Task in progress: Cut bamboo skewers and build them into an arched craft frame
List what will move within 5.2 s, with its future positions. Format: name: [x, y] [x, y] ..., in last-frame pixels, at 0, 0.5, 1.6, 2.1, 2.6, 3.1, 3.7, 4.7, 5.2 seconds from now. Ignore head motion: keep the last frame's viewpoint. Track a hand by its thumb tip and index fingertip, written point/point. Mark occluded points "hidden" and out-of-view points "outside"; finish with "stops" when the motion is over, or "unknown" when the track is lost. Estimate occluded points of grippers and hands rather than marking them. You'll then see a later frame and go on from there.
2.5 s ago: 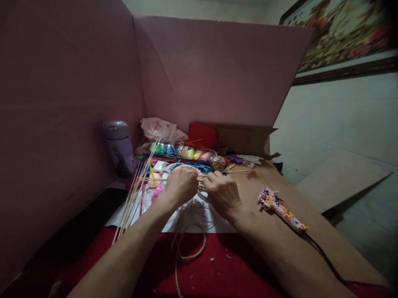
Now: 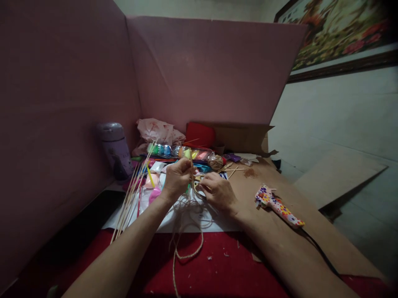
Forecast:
bamboo skewer: [191, 167] [195, 172] [222, 188] hidden hidden hidden hidden hidden hidden
short bamboo stick: [190, 168] [194, 166] [195, 165] [202, 172] [203, 171] [201, 171] [200, 172] [209, 169] [204, 171]
bamboo skewer: hidden hidden hidden hidden hidden hidden [138, 176] [153, 123] [189, 152]
left hand: [198, 168]/[195, 170] [201, 167]/[196, 169] [197, 167]/[196, 173] [190, 165]/[189, 169] [150, 171]/[150, 170] [146, 171]/[147, 171] [145, 169]/[144, 170] [164, 144]/[163, 145] [197, 166]/[193, 170]
right hand: [199, 185]/[200, 189] [197, 184]/[196, 188] [213, 181]/[221, 190] [197, 187]/[200, 194] [197, 184]/[200, 192] [196, 186]/[200, 194] [195, 188]/[200, 196] [203, 177]/[205, 187] [200, 183]/[201, 191]

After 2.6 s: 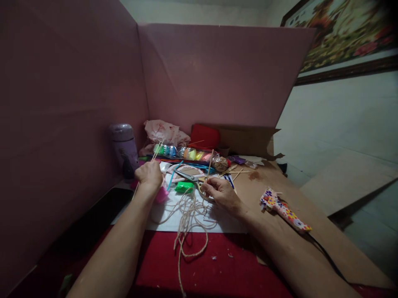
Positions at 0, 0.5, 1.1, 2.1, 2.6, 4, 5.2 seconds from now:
short bamboo stick: [208, 172] [207, 172] [205, 173] [214, 170] [209, 172] [204, 180] [202, 181]
bamboo skewer: hidden hidden [145, 175] [162, 125] [196, 153] [206, 154] [203, 155]
left hand: [156, 170]/[156, 169] [153, 170]/[154, 170] [152, 168]/[151, 169] [173, 145]/[172, 145] [203, 167]/[199, 170] [209, 169]/[206, 175] [210, 164]/[207, 169]
right hand: [202, 184]/[205, 193] [201, 186]/[205, 195] [201, 188]/[205, 196] [208, 178]/[210, 187] [206, 183]/[206, 191] [202, 189]/[200, 193] [201, 189]/[202, 194]

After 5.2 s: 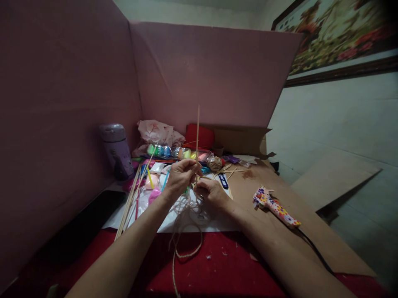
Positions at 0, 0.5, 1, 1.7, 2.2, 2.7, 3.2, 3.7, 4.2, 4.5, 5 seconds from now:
gold-handled scissors: [195, 185] [195, 185] [199, 184] [217, 170] [213, 176] [210, 178] [209, 178] stops
short bamboo stick: [197, 181] [196, 182] [196, 182] [179, 179] hidden hidden hidden hidden hidden hidden [148, 185]
bamboo skewer: [197, 155] [196, 154] [194, 154] [188, 145] [174, 139] [189, 155] [191, 162] [190, 165] [187, 164] stops
left hand: [203, 164]/[201, 169] [203, 164]/[199, 171] [202, 163]/[198, 168] [194, 154]/[188, 160] [181, 146]/[176, 153] [192, 158]/[186, 168] [195, 162]/[189, 172] [192, 165]/[186, 176] [187, 166]/[180, 175] [189, 166]/[184, 172] [183, 164]/[184, 166]
right hand: [196, 190]/[196, 195] [207, 180]/[206, 183] [208, 188]/[204, 179] [206, 178]/[209, 169] [202, 188]/[204, 172] [202, 186]/[199, 175] [202, 188]/[197, 176] [203, 188]/[197, 179] [199, 190]/[201, 188] [199, 186]/[195, 182] [199, 183]/[195, 181]

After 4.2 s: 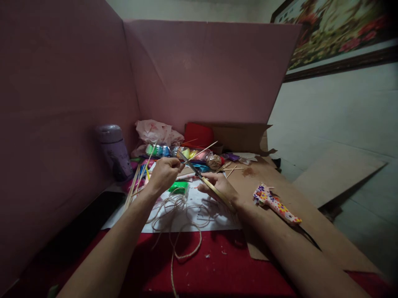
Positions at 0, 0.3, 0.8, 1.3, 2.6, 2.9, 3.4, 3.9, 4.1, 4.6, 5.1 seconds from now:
gold-handled scissors: [203, 179] [204, 178] [203, 178] [202, 179] [202, 179] [203, 177] [202, 179] [201, 179] [195, 179] [192, 184] [192, 185]
bamboo skewer: [185, 163] [185, 162] [184, 163] [184, 162] [183, 162] [186, 161] [185, 163] [176, 158] [162, 149] [188, 162] [199, 171]
left hand: [185, 165]/[178, 175] [186, 165]/[182, 171] [181, 163]/[182, 165] [180, 163]/[180, 172] [186, 163]/[181, 170] [185, 161]/[183, 167] [186, 162]/[182, 170] [177, 158]/[175, 166] [164, 151]/[166, 160] [191, 162]/[188, 169] [196, 172]/[191, 178]
right hand: [196, 189]/[199, 187] [197, 185]/[194, 181] [197, 181]/[193, 180] [194, 186]/[193, 179] [193, 189]/[195, 181] [194, 186]/[195, 178] [193, 188]/[194, 180] [193, 189]/[194, 179] [196, 191]/[196, 178] [196, 179]/[195, 179] [205, 172]/[203, 167]

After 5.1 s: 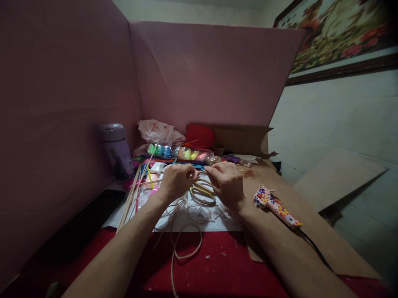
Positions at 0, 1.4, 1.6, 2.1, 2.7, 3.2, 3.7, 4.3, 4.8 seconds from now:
short bamboo stick: [154, 181] hidden hidden [171, 155] [184, 170] [182, 166] [185, 167] [196, 174] [195, 176]
bamboo skewer: [201, 171] [182, 161] [182, 160] [173, 158] [189, 179] [209, 177] [224, 197] hidden hidden
left hand: [197, 172]/[192, 178] [187, 162]/[189, 166] [188, 162]/[191, 165] [166, 143]/[165, 149] [183, 153]/[179, 161] [180, 154]/[176, 161] [186, 156]/[181, 163] [162, 165]/[163, 163] [148, 164]/[147, 167]
right hand: [207, 173]/[205, 168] [219, 175]/[217, 179] [227, 173]/[225, 175] [215, 170]/[211, 173] [194, 189]/[198, 196] [213, 187]/[217, 193] [212, 184]/[221, 193] [197, 185]/[199, 193] [196, 187]/[199, 194]

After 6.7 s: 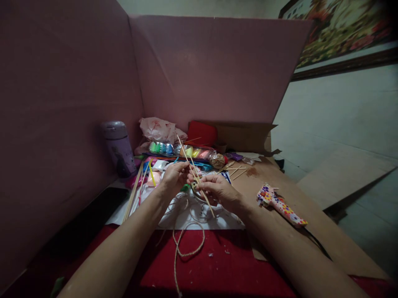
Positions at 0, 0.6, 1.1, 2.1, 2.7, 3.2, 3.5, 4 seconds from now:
short bamboo stick: [204, 195] [206, 194] [200, 180] [197, 184] [198, 184] [197, 186] [196, 189] [198, 194]
bamboo skewer: [194, 172] [191, 169] [196, 152] [196, 155] [196, 154] [192, 160] [192, 166] [192, 171]
left hand: [191, 163]/[195, 168] [191, 163]/[189, 162] [201, 166]/[201, 166] [205, 171]/[199, 170] [202, 165]/[202, 165] [194, 158]/[194, 161] [195, 161]/[193, 160] [196, 164]/[194, 168]
right hand: [198, 186]/[201, 191] [198, 186]/[200, 192] [198, 187]/[200, 189] [197, 196]/[196, 197] [196, 196]/[199, 200] [195, 198]/[200, 203] [192, 201]/[201, 204] [194, 203]/[199, 206]

